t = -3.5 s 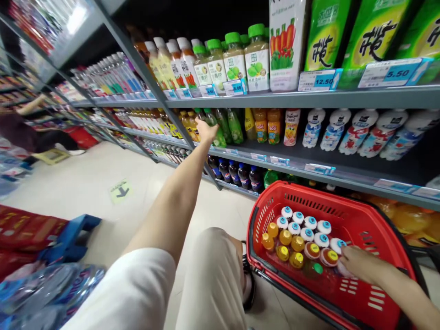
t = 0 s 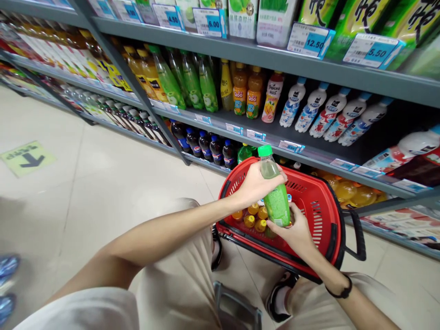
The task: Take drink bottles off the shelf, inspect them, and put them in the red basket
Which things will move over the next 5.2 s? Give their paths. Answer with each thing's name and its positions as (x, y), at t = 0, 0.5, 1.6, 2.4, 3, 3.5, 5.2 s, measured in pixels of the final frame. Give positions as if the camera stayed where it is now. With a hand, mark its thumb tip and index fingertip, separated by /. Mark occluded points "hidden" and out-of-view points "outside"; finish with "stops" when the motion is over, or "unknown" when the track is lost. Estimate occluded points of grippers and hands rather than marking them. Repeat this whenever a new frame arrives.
left hand: (287, 179)/(282, 175) (285, 174)/(278, 169) (279, 155)/(267, 159) (283, 160)/(267, 160) (290, 180)/(285, 170) (294, 177)/(283, 168) unknown
right hand: (266, 220)/(278, 209) (267, 229)/(272, 211) (294, 205)/(272, 219) (283, 217)/(275, 215) (291, 210)/(264, 232) (279, 225)/(272, 215) (336, 235)/(328, 236)

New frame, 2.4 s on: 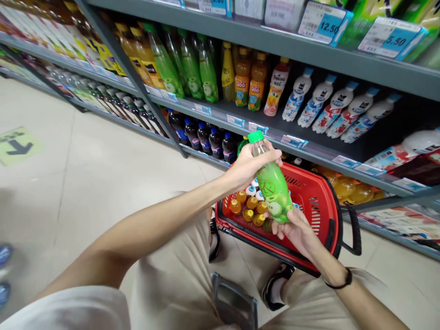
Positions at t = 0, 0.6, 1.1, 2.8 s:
green apple drink bottle with green cap: (271, 180) (279, 186) (278, 187) hidden
left hand: (289, 153)/(271, 153) (296, 175)/(290, 164) (300, 172)/(287, 163) unknown
right hand: (285, 212)/(276, 210) (292, 206)/(265, 226) (281, 220)/(273, 210) (334, 231)/(325, 231)

